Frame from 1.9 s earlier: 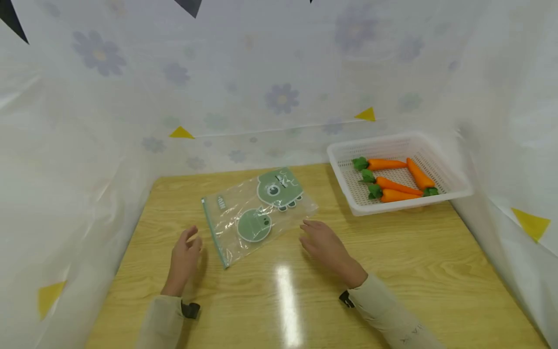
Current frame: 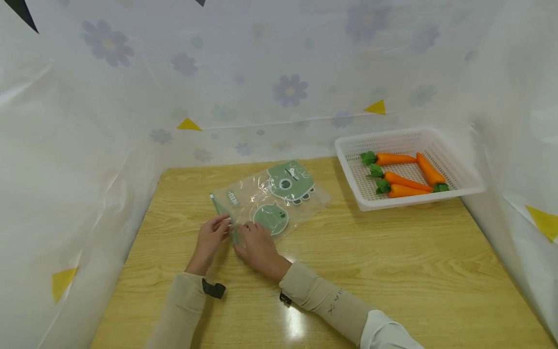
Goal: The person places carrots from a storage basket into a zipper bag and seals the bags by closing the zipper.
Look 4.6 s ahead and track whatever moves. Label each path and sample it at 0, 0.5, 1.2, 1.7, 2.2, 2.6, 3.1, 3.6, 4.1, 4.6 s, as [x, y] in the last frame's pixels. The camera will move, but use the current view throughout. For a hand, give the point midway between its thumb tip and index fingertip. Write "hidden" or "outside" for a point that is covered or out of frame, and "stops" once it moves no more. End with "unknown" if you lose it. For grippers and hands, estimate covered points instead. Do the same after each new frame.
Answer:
clear zipper bag with green dinosaur print: [269, 205] [273, 204] [269, 206] [263, 208] [252, 213] [241, 215] [235, 216] [235, 211] [235, 219] [239, 217]
left hand: [231, 218] [232, 219] [226, 224] [225, 221] [241, 236] [243, 240] [235, 227] [236, 218] [230, 212] [237, 216]
right hand: [238, 236] [247, 229] [248, 228] [247, 235] [249, 237] [256, 232] [275, 218] [270, 232] [285, 223] [297, 213]

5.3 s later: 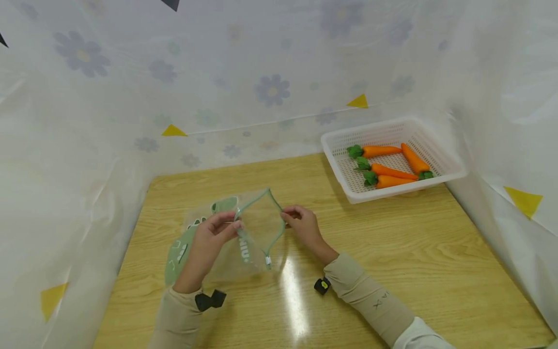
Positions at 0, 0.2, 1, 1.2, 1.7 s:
right hand: [284, 214] [284, 215] [301, 207] [318, 192] [364, 160]

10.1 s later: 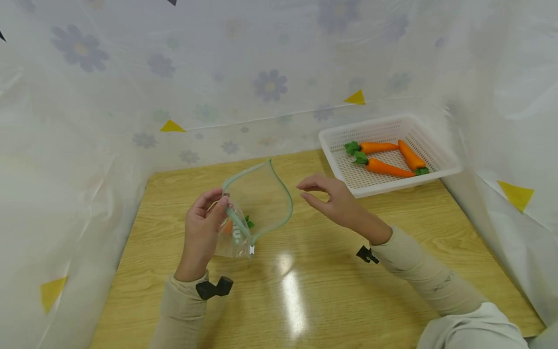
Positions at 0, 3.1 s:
orange toy carrot with green leaves: [382, 168] [370, 168]
right hand: [303, 193] [363, 166]

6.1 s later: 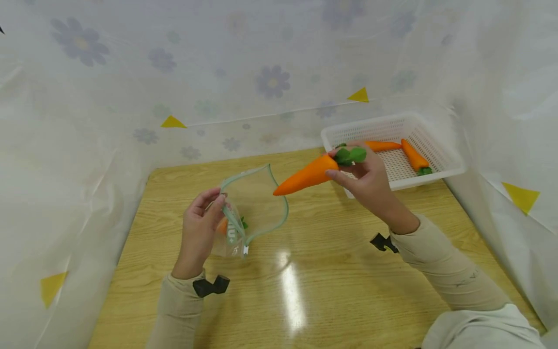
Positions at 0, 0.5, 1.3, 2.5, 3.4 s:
orange toy carrot with green leaves: [314, 173] [283, 188] [273, 202] [250, 219] [245, 215]
left hand: [224, 194] [225, 194] [225, 195] [224, 194] [206, 186]
right hand: [332, 164] [292, 195] [281, 207] [279, 220] [326, 164]

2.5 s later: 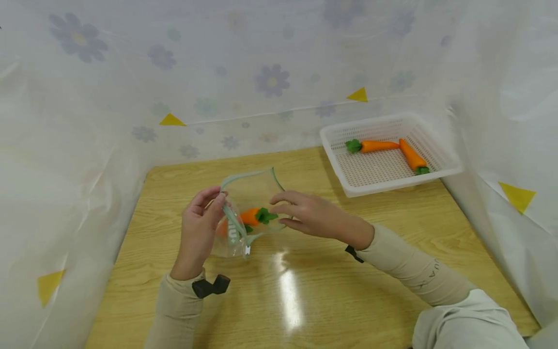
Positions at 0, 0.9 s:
left hand: [224, 193] [206, 184]
right hand: [278, 219] [326, 163]

